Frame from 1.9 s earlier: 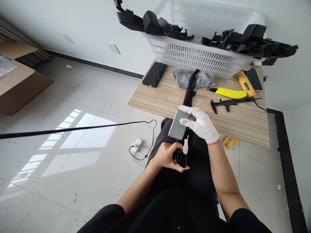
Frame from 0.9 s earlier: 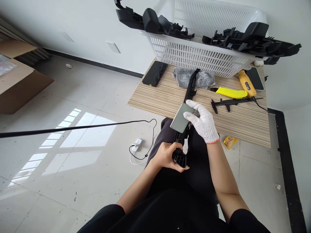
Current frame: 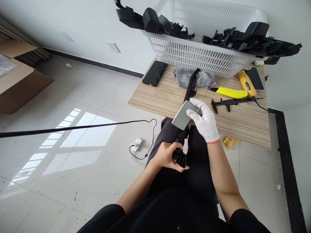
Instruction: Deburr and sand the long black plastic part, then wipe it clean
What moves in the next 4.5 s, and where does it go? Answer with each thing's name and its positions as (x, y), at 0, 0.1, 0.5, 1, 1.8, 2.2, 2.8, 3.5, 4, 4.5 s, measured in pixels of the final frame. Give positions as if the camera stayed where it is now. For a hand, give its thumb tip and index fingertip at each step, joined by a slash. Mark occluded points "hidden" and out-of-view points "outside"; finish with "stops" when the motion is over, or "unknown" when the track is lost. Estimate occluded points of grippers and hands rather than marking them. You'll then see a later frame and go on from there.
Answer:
grey and white sanding block: (184, 115) (180, 122) (179, 124) (181, 122) (182, 115) (180, 121) (182, 118) (183, 117) (180, 123) (179, 124)
right hand: (186, 112)/(189, 100) (182, 117)/(183, 105) (181, 119)/(181, 108) (183, 116)/(183, 105) (184, 112)/(187, 102) (184, 114)/(184, 104) (188, 110)/(186, 102) (189, 110)/(187, 102) (184, 113)/(182, 105) (183, 116)/(181, 107)

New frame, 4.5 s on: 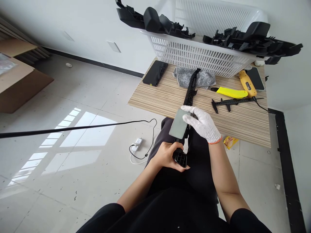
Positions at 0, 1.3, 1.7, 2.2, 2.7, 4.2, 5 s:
grey and white sanding block: (180, 124) (184, 115) (181, 121) (181, 119) (185, 114) (185, 114) (181, 121)
right hand: (184, 115)/(181, 107) (189, 110)/(188, 101) (187, 112)/(184, 104) (187, 112)/(184, 103) (190, 109)/(189, 100) (191, 109)/(189, 104) (189, 112)/(186, 110)

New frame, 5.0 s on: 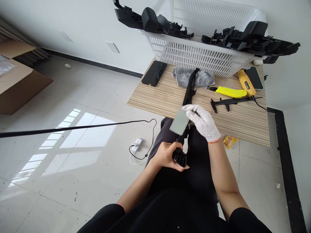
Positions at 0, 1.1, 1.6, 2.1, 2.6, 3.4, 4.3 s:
grey and white sanding block: (180, 121) (188, 111) (183, 117) (183, 118) (183, 118) (180, 123) (184, 113)
right hand: (188, 112)/(185, 110) (189, 110)/(192, 94) (186, 112)/(186, 99) (189, 110)/(188, 101) (192, 108)/(188, 100) (187, 112)/(183, 103) (191, 108)/(188, 99)

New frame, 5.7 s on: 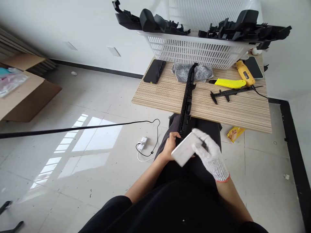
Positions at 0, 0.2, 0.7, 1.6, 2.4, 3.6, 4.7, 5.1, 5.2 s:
grey and white sanding block: (187, 149) (200, 140) (188, 145) (194, 139) (191, 137) (180, 152) (197, 145) (198, 139) (198, 140)
right hand: (193, 141)/(194, 129) (206, 139)/(208, 129) (196, 140)/(198, 131) (194, 140)/(198, 124) (191, 140)/(197, 124) (185, 148)/(186, 132) (201, 141)/(202, 130) (204, 139)/(203, 136) (206, 139)/(203, 136)

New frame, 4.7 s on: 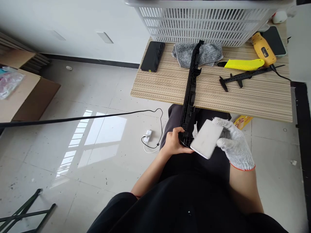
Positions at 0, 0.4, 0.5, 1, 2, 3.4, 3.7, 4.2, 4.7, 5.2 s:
grey and white sanding block: (207, 138) (208, 133) (208, 134) (194, 145) (191, 146) (193, 138) (193, 138) (194, 136) (192, 139) (192, 140)
left hand: (197, 153)/(183, 131) (199, 153)/(183, 131) (198, 152)/(183, 131) (194, 147)/(183, 131) (196, 146)/(184, 131) (195, 145)/(184, 132) (194, 144)/(183, 132) (196, 146)/(184, 132) (194, 143)/(183, 133) (193, 143)/(184, 132)
right hand: (212, 135)/(212, 122) (216, 133)/(213, 129) (218, 132)/(213, 130) (197, 133)/(199, 121) (195, 136)/(193, 125) (196, 133)/(195, 122) (195, 132)/(194, 123) (196, 131)/(197, 121) (195, 132)/(194, 122) (194, 132)/(193, 122)

